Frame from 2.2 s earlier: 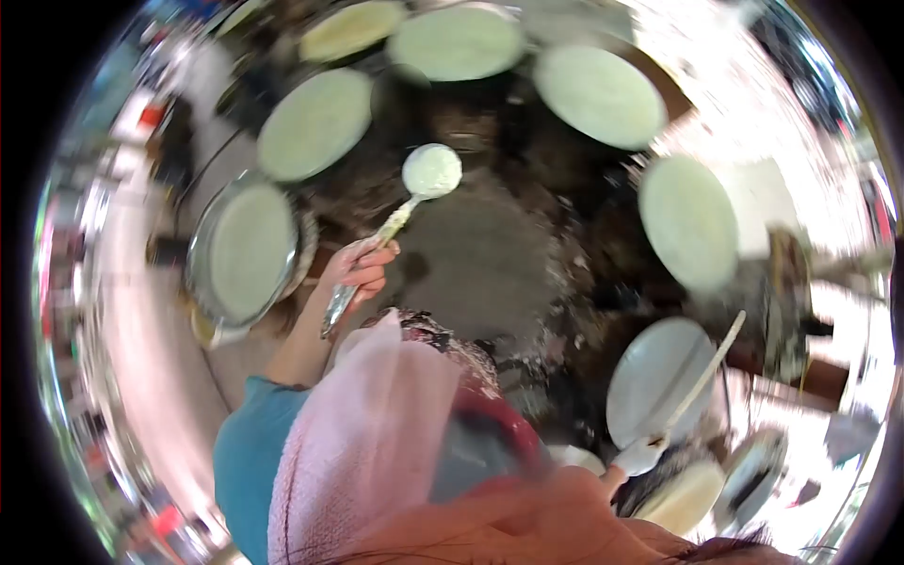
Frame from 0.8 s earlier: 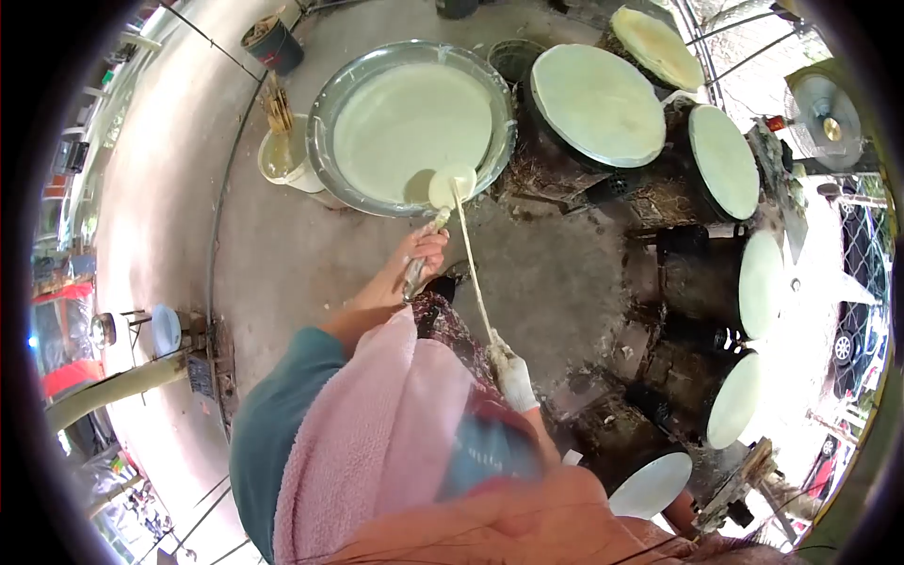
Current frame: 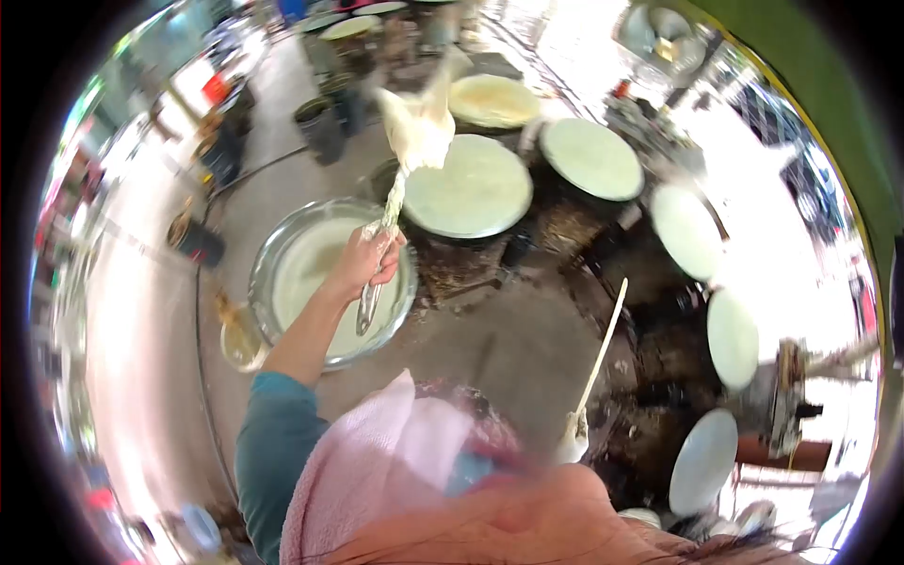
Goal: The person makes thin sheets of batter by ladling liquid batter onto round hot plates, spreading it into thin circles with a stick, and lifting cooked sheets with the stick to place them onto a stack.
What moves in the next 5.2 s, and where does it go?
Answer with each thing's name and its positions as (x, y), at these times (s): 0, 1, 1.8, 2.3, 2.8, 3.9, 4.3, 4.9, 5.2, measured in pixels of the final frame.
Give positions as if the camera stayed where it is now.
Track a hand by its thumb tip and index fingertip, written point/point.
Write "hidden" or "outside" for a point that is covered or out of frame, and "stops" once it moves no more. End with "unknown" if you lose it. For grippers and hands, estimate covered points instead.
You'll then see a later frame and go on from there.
metal ladle: (395, 198) (733, 485) (760, 432) (756, 405) (756, 398) (738, 389) (739, 409) (718, 425) (760, 373)
long flat wooden stick: (602, 353) (702, 516) (707, 476) (702, 497) (703, 502) (706, 501) (702, 500) (705, 480) (724, 413)
left hand: (394, 228)/(401, 246) (727, 485)/(721, 487) (753, 426)/(752, 424) (739, 399)/(744, 402) (747, 403)/(744, 402) (728, 396)/(725, 392) (731, 407)/(731, 399) (715, 410)/(715, 404) (750, 370)/(747, 368)
right hand: (571, 417)/(581, 409) (671, 516)/(670, 524) (699, 474)/(695, 475) (691, 501)/(689, 501) (697, 506)/(693, 504) (702, 507)/(700, 504) (698, 509)/(697, 506) (694, 479)/(691, 475) (717, 408)/(712, 406)

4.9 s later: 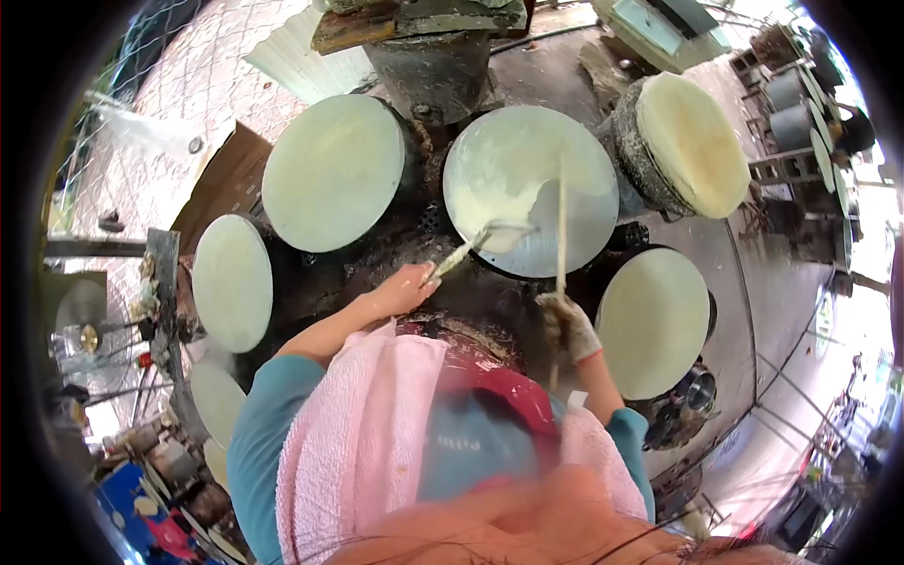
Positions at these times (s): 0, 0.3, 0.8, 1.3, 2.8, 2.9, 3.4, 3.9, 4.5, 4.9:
metal ladle: (460, 253) (351, 194) (360, 237) (395, 273) (490, 228) (511, 204) (527, 194) (484, 183) (359, 235) (225, 354)
long flat wooden stick: (561, 254) (441, 206) (465, 218) (553, 270) (591, 251) (602, 268) (543, 256) (532, 266) (516, 269) (414, 238)
left hand: (434, 282)/(425, 275) (350, 239)/(349, 237) (359, 281)/(360, 285) (407, 314)/(407, 318) (490, 263)/(483, 271) (511, 229)/(503, 238) (522, 210)/(516, 215) (467, 186)/(473, 193) (351, 251)/(367, 261) (247, 374)/(261, 377)
right hand: (554, 294)/(548, 294) (435, 229)/(432, 237) (478, 280)/(484, 285) (555, 302)/(560, 305) (591, 308)/(587, 300) (593, 304)/(590, 296) (519, 304)/(515, 301) (524, 295)/(518, 292) (538, 307)/(543, 291) (460, 314)/(463, 290)

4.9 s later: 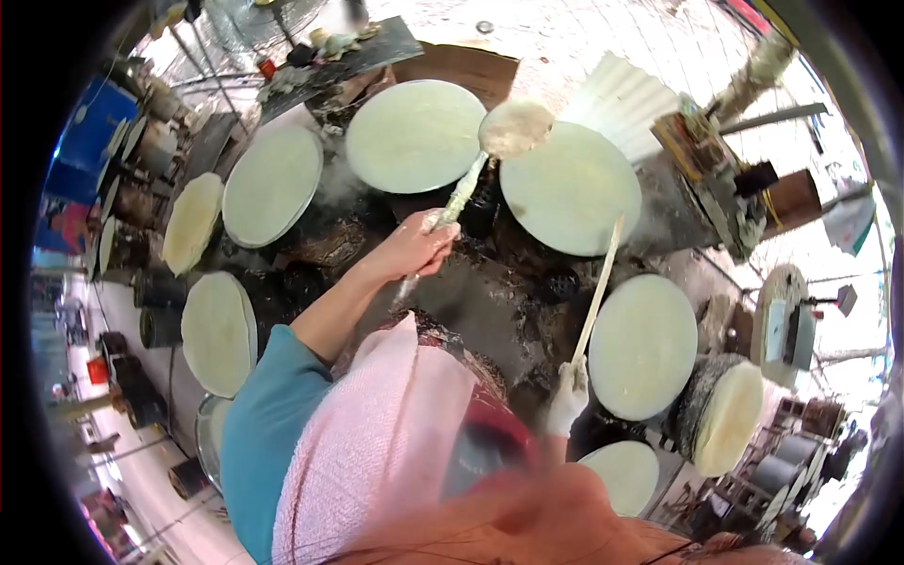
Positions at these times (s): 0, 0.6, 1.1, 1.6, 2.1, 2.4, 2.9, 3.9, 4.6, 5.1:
metal ladle: (465, 189) (238, 223) (173, 374) (204, 484) (179, 463) (163, 405) (170, 331) (170, 395) (204, 432) (219, 437)
long flat wooden stick: (596, 301) (347, 180) (228, 260) (209, 275) (133, 251) (94, 257) (184, 272) (204, 325) (207, 335) (209, 305)
thin round cooked sheet: (218, 333) (218, 333) (218, 333) (217, 337) (187, 296) (140, 224) (190, 228) stops
left hand: (460, 225)/(459, 241) (234, 243)/(245, 248) (180, 390)/(184, 375) (215, 500)/(215, 486) (186, 472)/(190, 463) (167, 413)/(174, 405) (176, 332)/(182, 336) (184, 392)/(181, 395) (215, 432)/(216, 428) (226, 429)/(229, 425)
right hand: (565, 370)/(577, 359) (377, 225)/(390, 210) (241, 275)/(246, 274) (216, 298)/(217, 287) (150, 264)/(148, 256) (110, 238)/(107, 235) (189, 243)/(183, 243) (223, 326)/(227, 324) (220, 322)/(223, 322) (213, 291)/(215, 293)

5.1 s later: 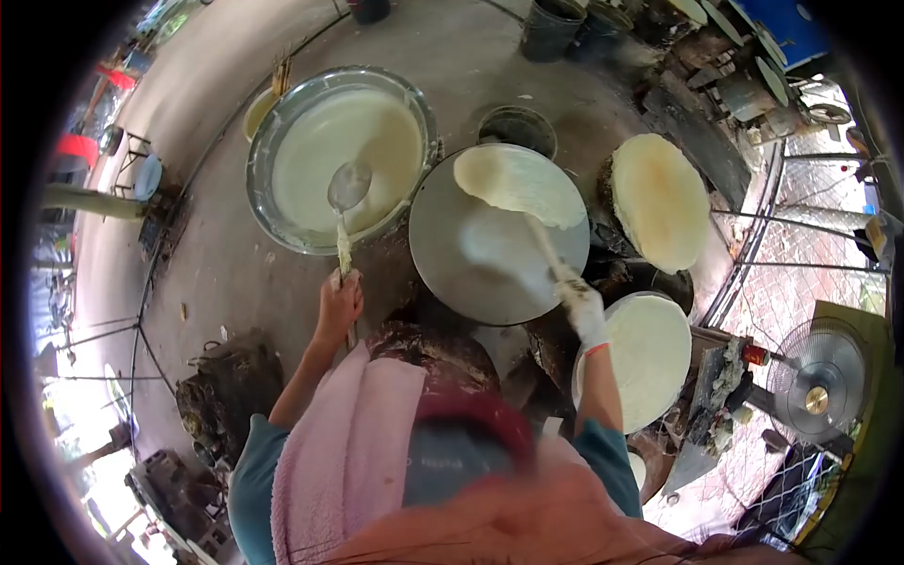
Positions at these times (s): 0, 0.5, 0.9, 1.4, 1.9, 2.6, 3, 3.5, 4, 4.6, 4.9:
metal ladle: (343, 243) (343, 262) (349, 264) (398, 243) (374, 281) (292, 249) (300, 277) (342, 284) (410, 291) (458, 274) (488, 225)
long flat wooden stick: (548, 251) (555, 246) (533, 249) (510, 254) (477, 291) (442, 279) (470, 294) (545, 272) (576, 269) (547, 301) (536, 326)
left hand: (355, 271)/(360, 278) (356, 288)/(360, 296) (362, 288)/(356, 295) (377, 277)/(371, 273) (357, 310)/(352, 304) (295, 282)/(296, 280) (304, 307)/(307, 313) (349, 324)/(350, 337) (407, 328)/(403, 336) (456, 296)/(445, 309) (486, 241)/(482, 252)
right hand: (561, 279)/(558, 270) (566, 270)/(562, 260) (554, 271)/(549, 261) (542, 286)/(538, 279) (459, 328)/(454, 323) (440, 335)/(449, 331) (489, 359)/(490, 350) (550, 340)/(561, 331) (552, 328)/(567, 311) (542, 350)/(545, 338) (508, 371)/(516, 361)

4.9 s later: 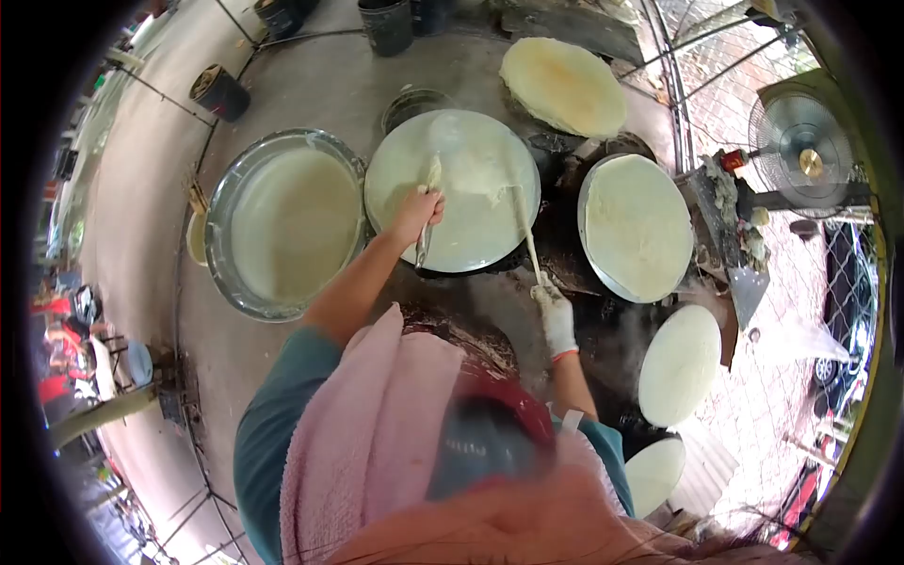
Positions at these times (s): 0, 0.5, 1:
metal ladle: (432, 178) (413, 207) (430, 183)
long flat wooden stick: (528, 237) (440, 236) (596, 314)
left hand: (439, 192)/(442, 202) (427, 217)/(425, 222) (402, 193)/(421, 203)
right hand: (531, 289)/(533, 278) (443, 290)/(442, 287) (588, 316)/(580, 315)

